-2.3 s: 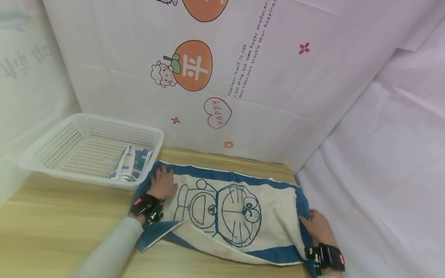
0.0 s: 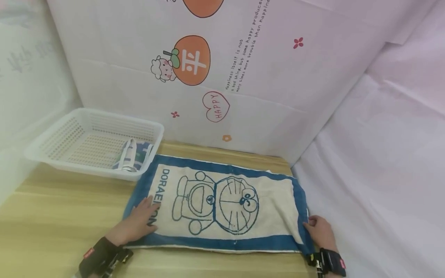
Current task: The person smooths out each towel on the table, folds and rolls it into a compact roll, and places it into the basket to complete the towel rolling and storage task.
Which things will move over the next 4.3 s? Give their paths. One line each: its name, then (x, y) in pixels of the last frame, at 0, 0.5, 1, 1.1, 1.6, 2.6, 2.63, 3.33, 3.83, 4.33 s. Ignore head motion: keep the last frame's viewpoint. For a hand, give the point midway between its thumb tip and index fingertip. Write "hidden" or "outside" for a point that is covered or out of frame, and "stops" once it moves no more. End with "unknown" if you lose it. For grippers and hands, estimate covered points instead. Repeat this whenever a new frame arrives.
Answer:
blue and cream Doraemon towel: (219, 205) (221, 204) (221, 205) (221, 204) (221, 204) (220, 206) (220, 206) (219, 207) (225, 197) (226, 198)
left hand: (164, 217) (162, 218) (171, 208) (177, 200) (186, 165) (181, 161) (181, 160) (172, 158) (180, 139) (175, 166)
right hand: (312, 222) (322, 215) (316, 211) (312, 202) (282, 187) (274, 177) (275, 177) (296, 183) (309, 159) (316, 190)

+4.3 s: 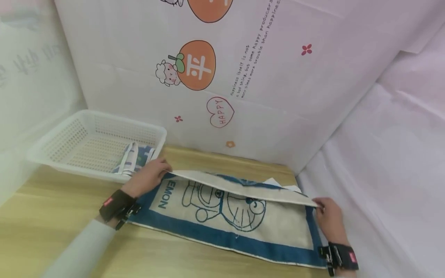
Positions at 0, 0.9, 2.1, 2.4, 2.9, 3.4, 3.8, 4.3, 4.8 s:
blue and cream Doraemon towel: (226, 207) (227, 217) (223, 218) (221, 217) (227, 213) (226, 210) (229, 210) (214, 207) (205, 205)
left hand: (175, 172) (153, 207) (166, 210) (172, 202) (174, 196) (174, 195) (188, 189) (216, 194) (203, 207)

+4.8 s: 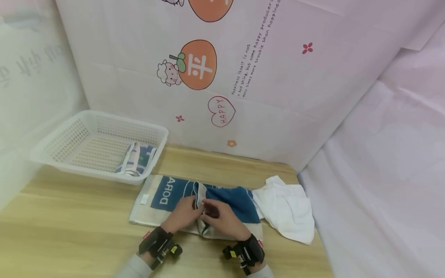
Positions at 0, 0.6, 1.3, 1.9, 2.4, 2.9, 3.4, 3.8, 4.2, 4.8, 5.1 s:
blue and cream Doraemon towel: (207, 204) (197, 204) (188, 204) (190, 205) (186, 205) (197, 197) (201, 195) (207, 195) (208, 193) stops
left hand: (205, 206) (172, 184) (145, 194) (144, 194) (173, 204) (189, 192) (197, 199) (200, 193) (199, 190) (203, 227) (200, 222)
right hand: (207, 207) (240, 204) (232, 208) (236, 207) (227, 211) (228, 212) (223, 220) (216, 226) (214, 235) (215, 229) (213, 222)

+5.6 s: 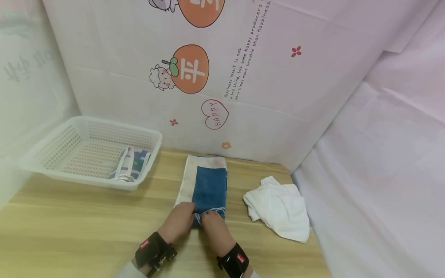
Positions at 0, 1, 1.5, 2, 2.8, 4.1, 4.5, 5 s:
blue and cream Doraemon towel: (204, 189) (203, 194) (202, 198) (201, 205) (201, 203) (202, 218) (199, 213) (201, 209)
left hand: (199, 215) (199, 217) (197, 212) (197, 219) (200, 214) (204, 215) (204, 204) (206, 208)
right hand: (210, 222) (209, 218) (208, 218) (207, 219) (206, 220) (213, 211) stops

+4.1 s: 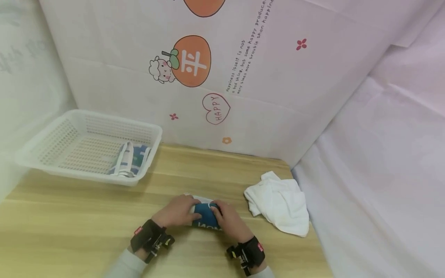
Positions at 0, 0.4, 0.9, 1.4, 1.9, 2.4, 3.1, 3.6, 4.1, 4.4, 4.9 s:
blue and cream Doraemon towel: (204, 214) (201, 209) (202, 205) (204, 210) (204, 208) (198, 201) (133, 147) (115, 134) (109, 128) (112, 137) (111, 141)
left hand: (205, 212) (205, 201) (208, 204) (208, 214) (205, 213) (199, 205) (132, 158) (116, 147) (110, 140) (109, 141) (113, 140)
right hand: (214, 207) (212, 208) (212, 206) (209, 212) (210, 210) (201, 198) (163, 148) (138, 178) stops

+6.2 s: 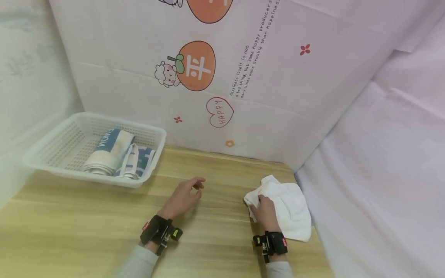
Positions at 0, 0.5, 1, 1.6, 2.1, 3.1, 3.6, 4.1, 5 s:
white towel: (282, 207) (239, 203) (227, 211) (217, 209) (226, 214) (229, 205) (231, 220) (223, 220) (222, 224)
left hand: (208, 187) (220, 209) (213, 203) (200, 189) (180, 179) (155, 189) (151, 248) (168, 192) (179, 192)
right hand: (257, 200) (219, 214) (224, 210) (247, 212) (282, 208) (303, 219) unknown

